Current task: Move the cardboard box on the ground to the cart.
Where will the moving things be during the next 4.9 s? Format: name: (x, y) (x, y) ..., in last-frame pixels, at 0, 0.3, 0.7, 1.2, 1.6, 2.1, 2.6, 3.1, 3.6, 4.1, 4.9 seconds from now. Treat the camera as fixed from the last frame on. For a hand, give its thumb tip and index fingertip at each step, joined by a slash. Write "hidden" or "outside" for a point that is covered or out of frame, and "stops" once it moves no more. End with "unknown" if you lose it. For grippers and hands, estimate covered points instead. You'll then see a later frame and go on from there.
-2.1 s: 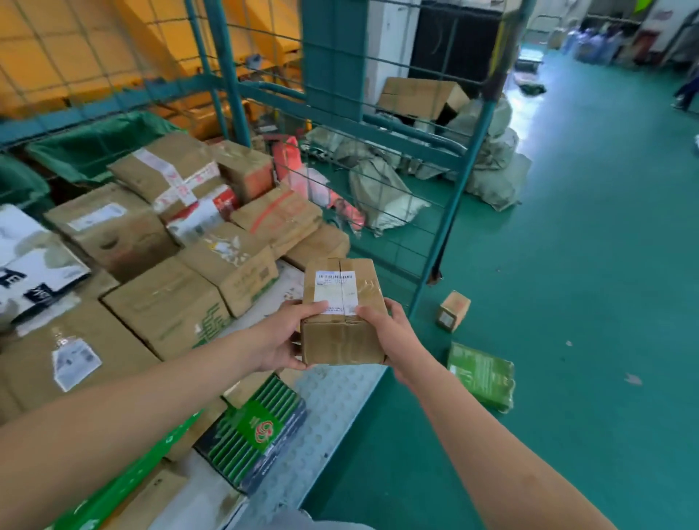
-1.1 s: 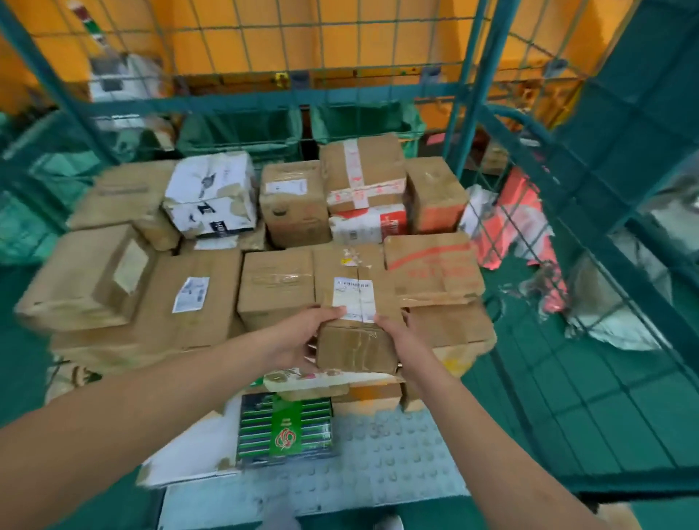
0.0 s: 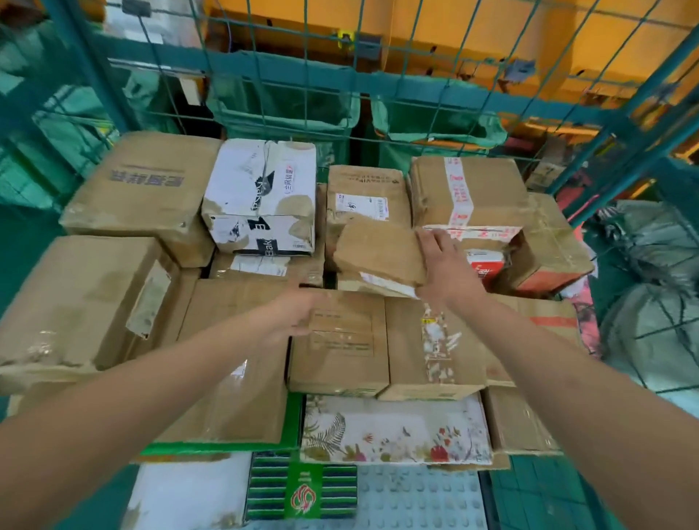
small brown box with white label: (379, 257) (356, 255) (359, 267) (369, 269) stops
left hand: (334, 301)/(315, 283) (323, 276)/(307, 255) (340, 279)/(329, 250) (344, 290)/(332, 268) (362, 304)/(350, 282) (464, 392)/(458, 366) outside unknown
right hand: (420, 291)/(421, 231) (402, 279)/(387, 228) (389, 283)/(393, 246) (388, 300)/(386, 277) (388, 306)/(401, 298) (516, 429)/(500, 414) outside unknown

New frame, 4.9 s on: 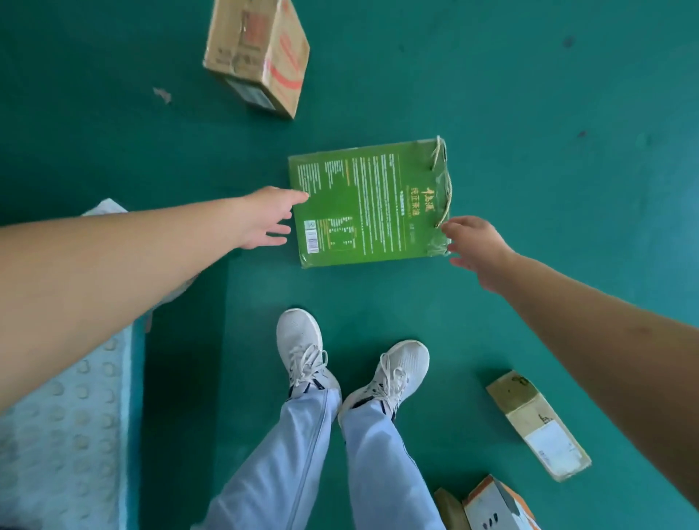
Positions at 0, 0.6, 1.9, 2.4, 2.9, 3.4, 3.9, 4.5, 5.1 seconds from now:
left hand: (307, 199)/(292, 200) (328, 221)/(306, 228) unknown
right hand: (445, 228)/(444, 229) (425, 223)/(451, 233) unknown

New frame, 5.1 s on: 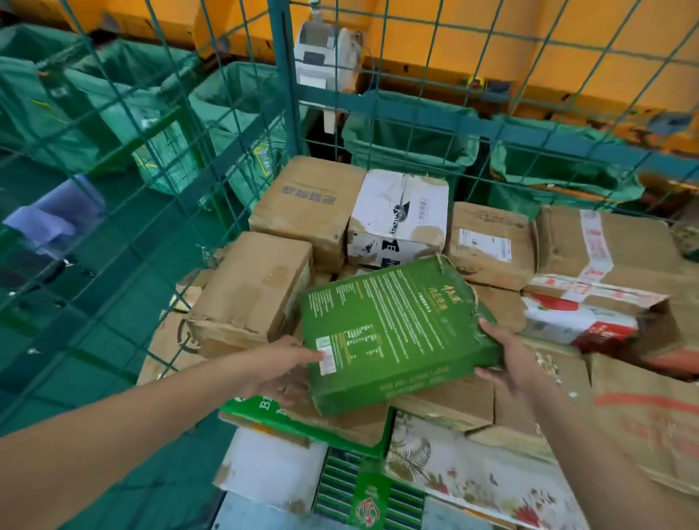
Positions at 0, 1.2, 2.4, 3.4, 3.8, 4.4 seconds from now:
green camellia oil box: (395, 331) (366, 321) (377, 332) (377, 332) hidden hidden
left hand: (328, 362)/(317, 358) (325, 383)/(323, 359) (480, 445)/(472, 398) outside unknown
right hand: (477, 323)/(473, 334) (400, 364)/(427, 331) (575, 492)/(560, 469) unknown

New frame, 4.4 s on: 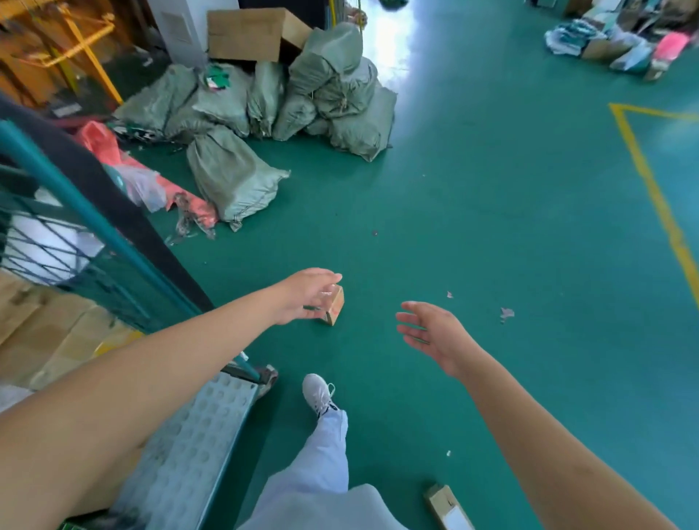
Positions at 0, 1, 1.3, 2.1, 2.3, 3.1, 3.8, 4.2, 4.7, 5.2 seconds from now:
small brown box with red stripe: (332, 305) (332, 305) (332, 305) (332, 289) (331, 267) (358, 191) (341, 274) (207, 338) outside outside
left hand: (342, 279)/(340, 282) (310, 256)/(306, 262) (320, 281)/(313, 288) (322, 279)/(318, 285) (318, 262)/(316, 267) (334, 187)/(333, 194) (321, 283)/(314, 301) (152, 370)/(165, 390) outside outside
right hand: (410, 307)/(401, 308) (348, 263)/(345, 266) (344, 278)/(343, 280) (332, 269)/(344, 272) (333, 245)/(347, 258) (374, 167)/(388, 183) (378, 254)/(382, 265) (226, 324)/(244, 329) outside outside

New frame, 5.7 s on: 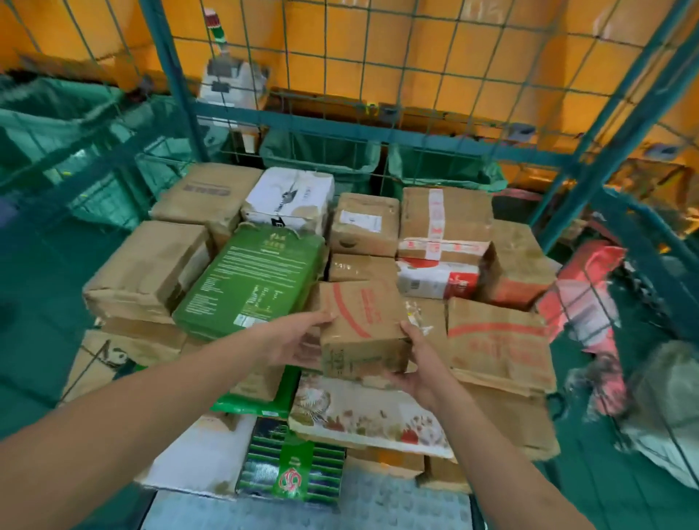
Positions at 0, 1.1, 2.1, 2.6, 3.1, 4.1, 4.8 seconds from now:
small brown box with red stripe: (364, 327) (340, 300) (342, 287) stops
left hand: (337, 319)/(334, 337) (326, 311)/(319, 319) (247, 349)/(223, 332) outside unknown
right hand: (399, 324)/(392, 336) (359, 310)/(368, 315) (298, 342)/(301, 356) outside unknown

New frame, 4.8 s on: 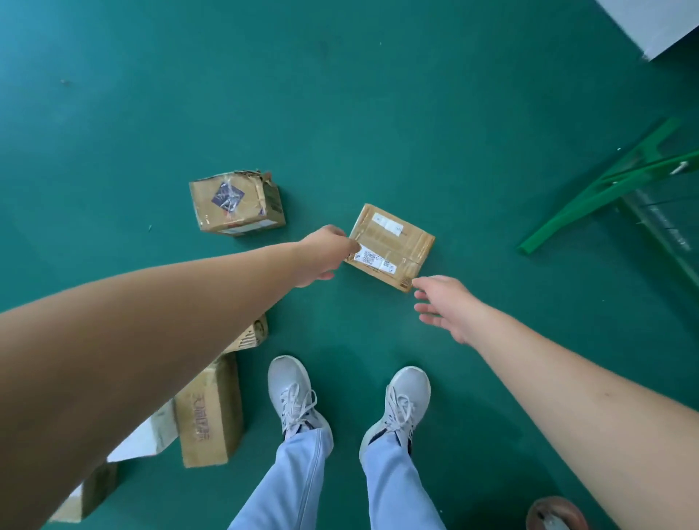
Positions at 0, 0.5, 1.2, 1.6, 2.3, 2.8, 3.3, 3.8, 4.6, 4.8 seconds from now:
SF cardboard box with two labels: (389, 247) (391, 247) (497, 212) hidden hidden hidden hidden hidden hidden hidden
left hand: (353, 246)/(344, 240) (366, 251)/(353, 247) (506, 170)/(463, 134) unknown
right hand: (415, 281)/(414, 286) (401, 269)/(410, 268) (611, 271)/(602, 270) unknown

